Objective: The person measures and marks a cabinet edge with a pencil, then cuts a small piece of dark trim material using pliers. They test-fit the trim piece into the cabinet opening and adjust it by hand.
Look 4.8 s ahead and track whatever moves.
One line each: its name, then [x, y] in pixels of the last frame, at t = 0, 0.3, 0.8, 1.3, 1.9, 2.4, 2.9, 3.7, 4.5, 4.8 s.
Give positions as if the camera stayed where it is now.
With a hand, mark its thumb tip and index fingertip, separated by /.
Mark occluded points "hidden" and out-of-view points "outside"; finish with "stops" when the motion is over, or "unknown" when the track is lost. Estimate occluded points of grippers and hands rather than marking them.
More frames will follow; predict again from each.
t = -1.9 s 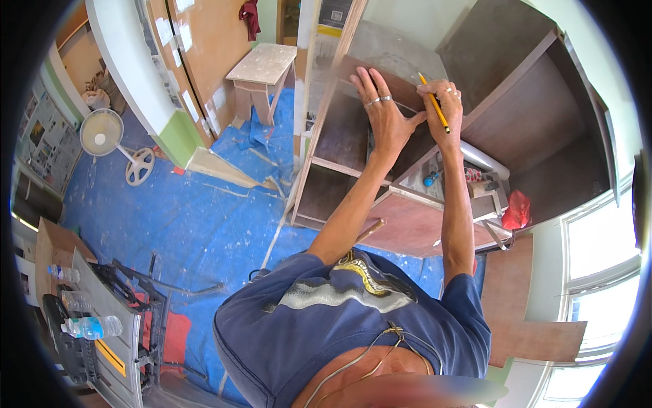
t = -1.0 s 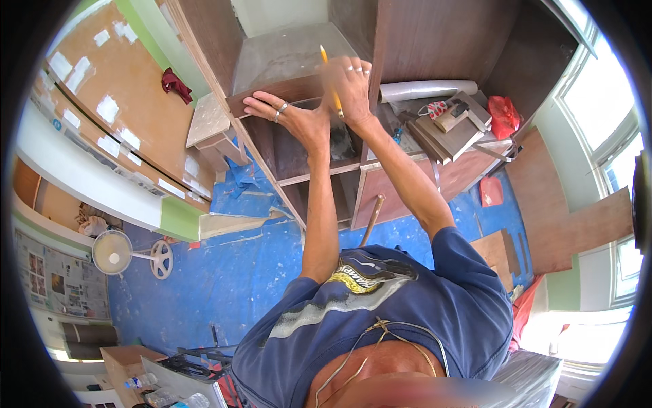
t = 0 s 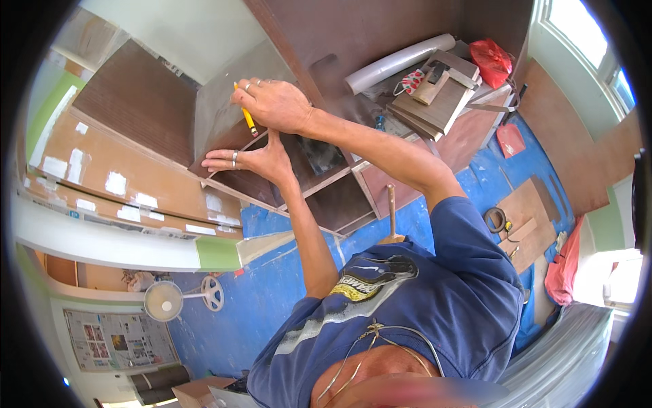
yellow pencil: [247, 112] [261, 99] [254, 167] [238, 177] [237, 178] [242, 173] [240, 173] [237, 177] [239, 130] [272, 191]
dark brown trim strip: [236, 143] [242, 134] [250, 127] [250, 125] [252, 123] [254, 121] [266, 111] [261, 117] [238, 140] [243, 178]
left hand: [277, 119]/[206, 156] [282, 118]/[211, 157] [289, 111]/[223, 140] [290, 113]/[225, 142] unknown
right hand: [246, 109]/[241, 99] [255, 103]/[240, 94] [257, 179]/[240, 154] [234, 178]/[228, 173] [235, 179]/[231, 178] [239, 170]/[234, 171] [238, 172]/[232, 173] [233, 174]/[231, 172] [232, 138]/[231, 132] [258, 187]/[263, 185]

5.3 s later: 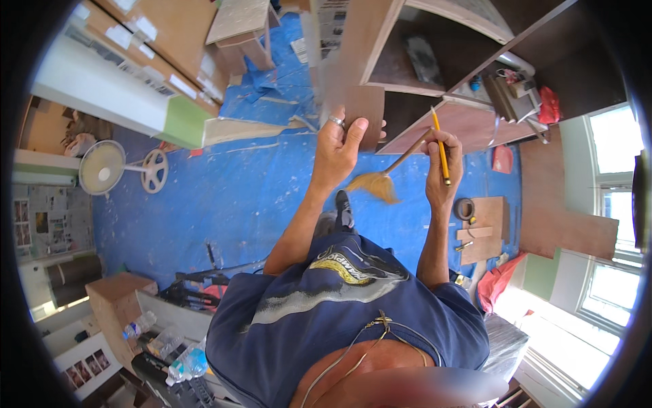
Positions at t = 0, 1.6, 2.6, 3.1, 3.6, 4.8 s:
dark brown trim strip: [362, 114] [230, 29] outside outside outside outside
left hand: [363, 122]/[368, 108] [228, 28]/[235, 26] outside outside outside outside
right hand: [432, 143]/[433, 134] outside outside outside outside [466, 24]/[480, 37]

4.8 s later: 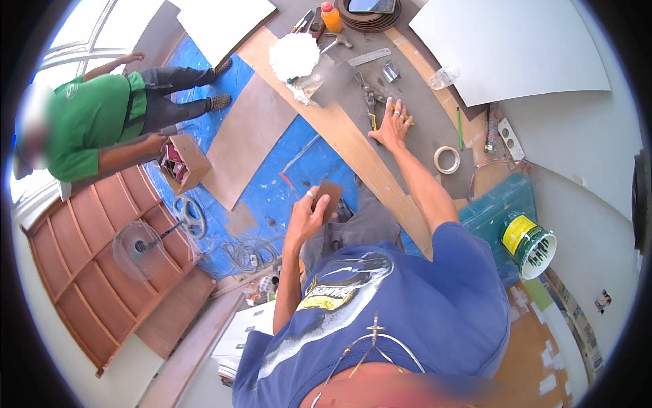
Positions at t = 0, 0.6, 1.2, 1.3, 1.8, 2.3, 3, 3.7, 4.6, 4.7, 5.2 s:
dark brown trim strip: [326, 200] [336, 129] [363, 144] [367, 155] [368, 157] [365, 157] [343, 148] [326, 129] [308, 139] [305, 137] [290, 137]
yellow-handled snips: [371, 100] [397, 140] [359, 199] [366, 205] [387, 216] [396, 217] [417, 203] [404, 196] stops
left hand: [328, 199]/[328, 194] [350, 126]/[348, 118] [376, 140]/[378, 149] [379, 151]/[380, 159] [384, 159]/[380, 157] [393, 175]/[393, 171] [359, 146]/[358, 145] [341, 127]/[337, 132] [319, 135]/[323, 137] [317, 133]/[321, 136] [302, 134]/[306, 131]
right hand: [368, 136]/[391, 100] [394, 163]/[408, 149] [338, 225]/[348, 205] [342, 234]/[356, 213] [365, 242]/[374, 226] [375, 230]/[394, 224] [398, 206]/[427, 214] [389, 193]/[413, 207] [397, 179]/[422, 191] [398, 183]/[422, 194] [337, 100]/[367, 98]

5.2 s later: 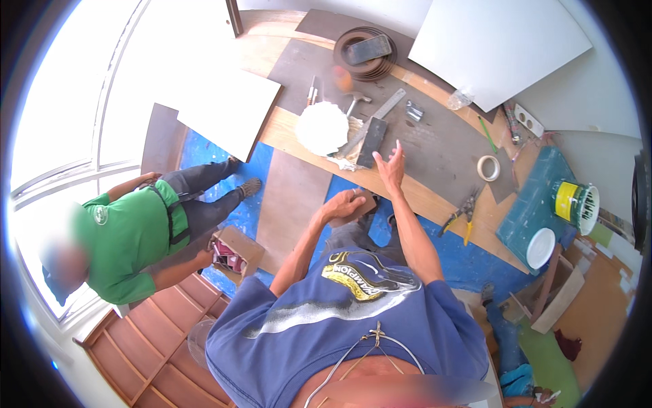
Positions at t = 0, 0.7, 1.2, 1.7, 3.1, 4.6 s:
dark brown trim strip: [352, 208] [381, 180] [408, 169] stops
black rectangular block: [372, 143] [438, 182] [457, 197] [436, 178] stops
left hand: [363, 201]/[363, 197] [394, 177]/[393, 175] [427, 168]/[436, 165] [421, 164]/[424, 155] [425, 172]/[431, 156] [428, 173]/[432, 156]
right hand: [376, 155]/[400, 142] [428, 184]/[453, 176] [440, 204]/[464, 195] [415, 192]/[435, 178] [417, 196]/[438, 188] [417, 196]/[437, 189]

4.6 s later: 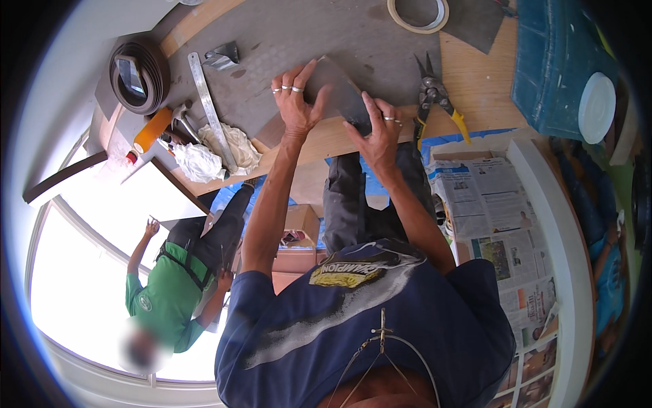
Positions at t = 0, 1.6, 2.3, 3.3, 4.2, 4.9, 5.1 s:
yellow pencil: hidden [556, 377] [372, 82] [372, 83] [538, 393] hidden hidden
black rectangular block: [345, 96] [349, 94] [349, 94] [350, 93] [361, 99] [353, 98] [358, 83]
left hand: [331, 86]/[314, 63] [336, 84]/[319, 61] [334, 83]/[318, 60] [333, 82]/[315, 60] [314, 85]/[305, 77] [307, 79]/[308, 75] [304, 80]/[305, 74]
right hand: [347, 125]/[364, 95] [567, 323]/[587, 333] [357, 76]/[360, 70] [356, 79]/[361, 72] outside/[533, 387] [349, 130]/[353, 85] [370, 107]/[371, 70]

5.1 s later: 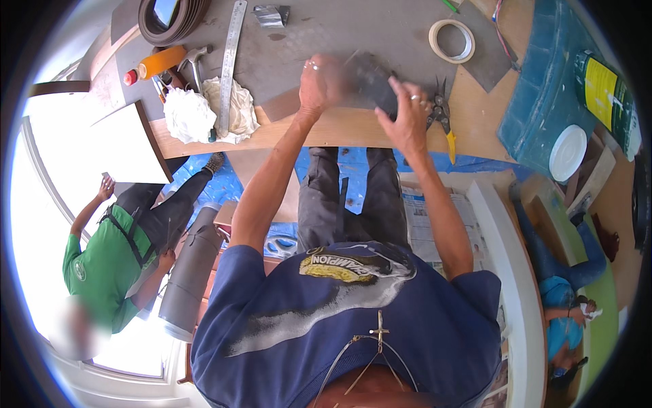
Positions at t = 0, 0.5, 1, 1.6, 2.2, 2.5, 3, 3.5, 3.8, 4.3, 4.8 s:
yellow-handled snips: [440, 112] [440, 112] [440, 130] [395, 152] [395, 146] [392, 144] [390, 143] stops
black rectangular block: [378, 85] [391, 33] stops
left hand: [331, 66]/[334, 62] [366, 89]/[356, 62] [367, 100]/[363, 74] [368, 103]/[365, 74] [370, 100]/[367, 72] [367, 100]/[365, 72] [363, 97]/[362, 71] unknown
right hand: [380, 109]/[395, 76] [408, 88]/[441, 60] [420, 156]/[455, 132] [388, 191]/[392, 165] [391, 184]/[393, 161] [388, 180]/[389, 158] [386, 175]/[386, 156] [386, 172]/[386, 155] stops

